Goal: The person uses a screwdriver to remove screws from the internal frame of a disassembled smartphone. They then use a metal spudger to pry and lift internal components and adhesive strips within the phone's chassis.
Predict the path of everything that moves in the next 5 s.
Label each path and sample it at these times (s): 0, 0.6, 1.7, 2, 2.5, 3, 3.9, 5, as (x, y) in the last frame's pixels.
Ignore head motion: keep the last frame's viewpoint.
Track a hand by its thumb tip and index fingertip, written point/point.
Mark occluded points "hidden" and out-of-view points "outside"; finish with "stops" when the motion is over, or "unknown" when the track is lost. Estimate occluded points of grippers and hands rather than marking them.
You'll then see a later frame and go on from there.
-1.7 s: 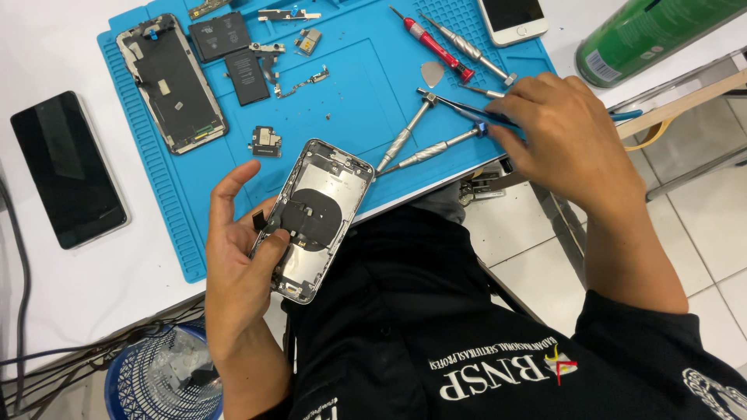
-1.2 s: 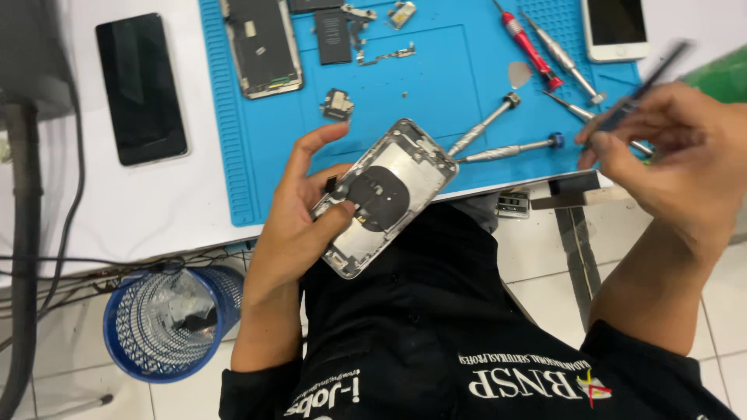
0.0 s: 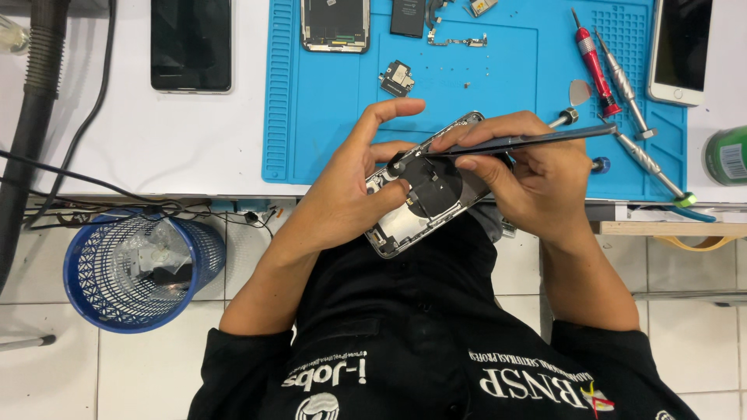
dark blue metal spudger: (514, 142) (511, 142) (492, 95) (492, 103) (498, 112) (493, 120) (515, 129) (520, 127)
left hand: (406, 188)/(424, 107) (408, 186)/(424, 108) (423, 181)/(446, 135) (428, 173)/(445, 139) (433, 170)/(447, 153) (432, 167)/(447, 161) (429, 164)/(445, 159) (429, 163)/(443, 154)
right hand: (461, 159)/(464, 141) (456, 156)/(461, 141) (448, 139)/(450, 125) (451, 138)/(450, 132) (458, 146)/(454, 135) (456, 149)/(452, 138) (467, 152)/(463, 146) (466, 151)/(464, 141)

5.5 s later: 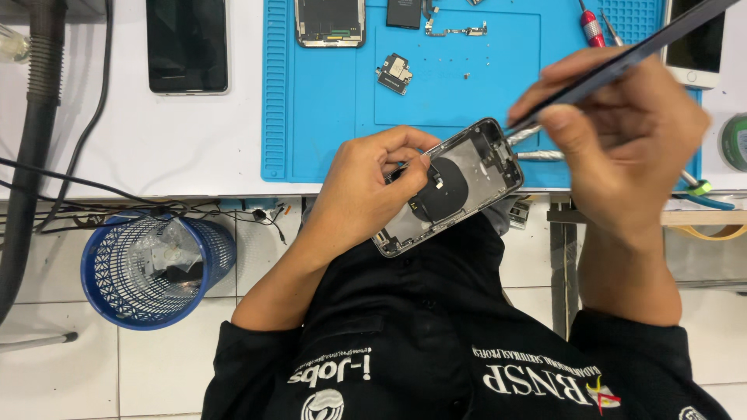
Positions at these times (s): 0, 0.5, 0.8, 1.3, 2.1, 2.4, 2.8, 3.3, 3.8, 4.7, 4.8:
open smartphone chassis: (441, 188) (391, 212) (392, 216) (408, 203) (424, 183) (419, 178) (416, 175) stops
dark blue metal spudger: (607, 72) (443, 108) (406, 124) (397, 134) hidden hidden hidden hidden hidden hidden hidden
silver screwdriver with gray hexagonal cap: (524, 134) (524, 134) (524, 134) (524, 134) (524, 134) (524, 134) (567, 127) (559, 130) (593, 101) outside outside
left hand: (424, 159)/(441, 149) (377, 177)/(393, 171) (375, 182)/(393, 176) (394, 168)/(407, 160) (412, 147)/(427, 139) (404, 143)/(421, 136) (403, 138)/(416, 132) (398, 135)/(412, 127) (395, 134)/(409, 126) (398, 136)/(416, 131) (398, 137)/(414, 131)
right hand: (536, 102)/(550, 73) (456, 133)/(460, 113) (409, 136)/(433, 125) (616, 117)/(608, 121) (585, 115)/(570, 98) (553, 122)/(547, 112) (526, 137)/(519, 110) (517, 134)/(517, 134) (552, 108)/(555, 98) outside outside

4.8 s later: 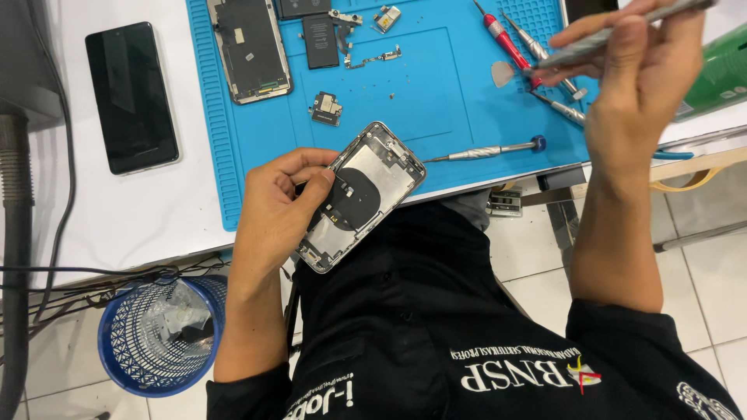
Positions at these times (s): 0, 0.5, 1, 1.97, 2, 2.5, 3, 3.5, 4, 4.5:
silver screwdriver with gray hexagonal cap: (607, 39) (561, 30) (565, 30) (410, 123) (411, 124) (395, 130) (396, 131) (396, 135) (398, 130) (395, 129)
left hand: (328, 170)/(344, 161) (327, 171)/(344, 159) (329, 170)/(345, 160) (337, 175)/(334, 156) stops
right hand: (633, 16)/(616, 17) (571, 12)/(566, 14) (577, 14)/(571, 16) (433, 99)/(436, 100) (433, 99)/(436, 99) (414, 110)/(419, 108) (415, 111)/(419, 107) (414, 117)/(419, 113) (414, 107)/(418, 108) (408, 105)/(419, 102)

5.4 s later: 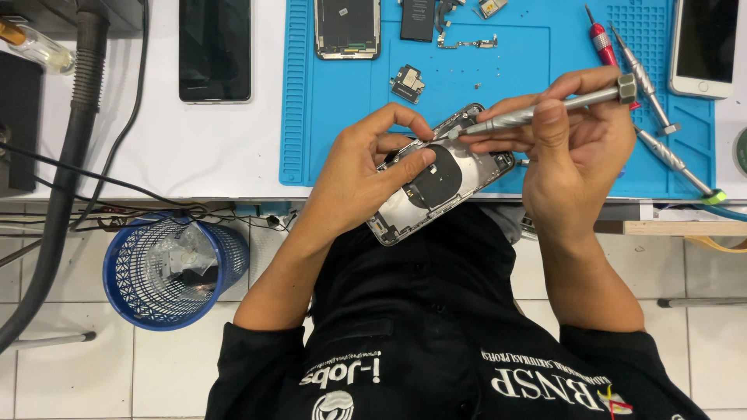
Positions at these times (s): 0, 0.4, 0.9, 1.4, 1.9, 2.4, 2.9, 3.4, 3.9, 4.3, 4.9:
silver screwdriver with gray hexagonal cap: (533, 112) (532, 121) (500, 121) (498, 123) (481, 128) (476, 140) (463, 141) (476, 129) (472, 141) (470, 139) (468, 149)
left hand: (435, 151)/(427, 140) (418, 159)/(431, 119) (408, 165)/(440, 132) (409, 167)/(440, 132) (412, 166)/(439, 135) (416, 172)/(439, 139) (416, 170)/(437, 143) (418, 170)/(443, 143) (426, 160)/(446, 141) (428, 161)/(450, 143) (425, 166)/(447, 143)
right hand: (552, 94)/(545, 93) (554, 114)/(552, 103) (509, 116)/(509, 106) (506, 120)/(506, 109) (454, 128)/(465, 118) (475, 149)/(456, 135) (467, 150)/(460, 151) (479, 147)/(467, 108) (485, 143)/(487, 141) (467, 150)/(545, 148) (485, 143)/(523, 146)

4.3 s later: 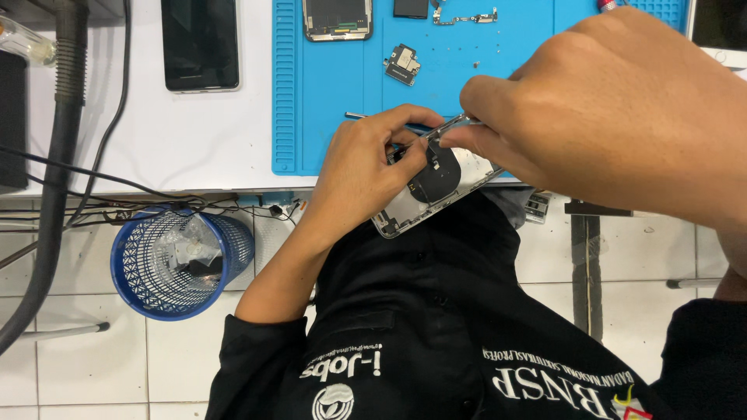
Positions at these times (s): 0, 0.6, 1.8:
silver screwdriver with gray hexagonal cap: (467, 120) (465, 132) (525, 121)
right hand: (464, 133)/(547, 128) (483, 125)/(524, 127) (503, 139)/(510, 112)

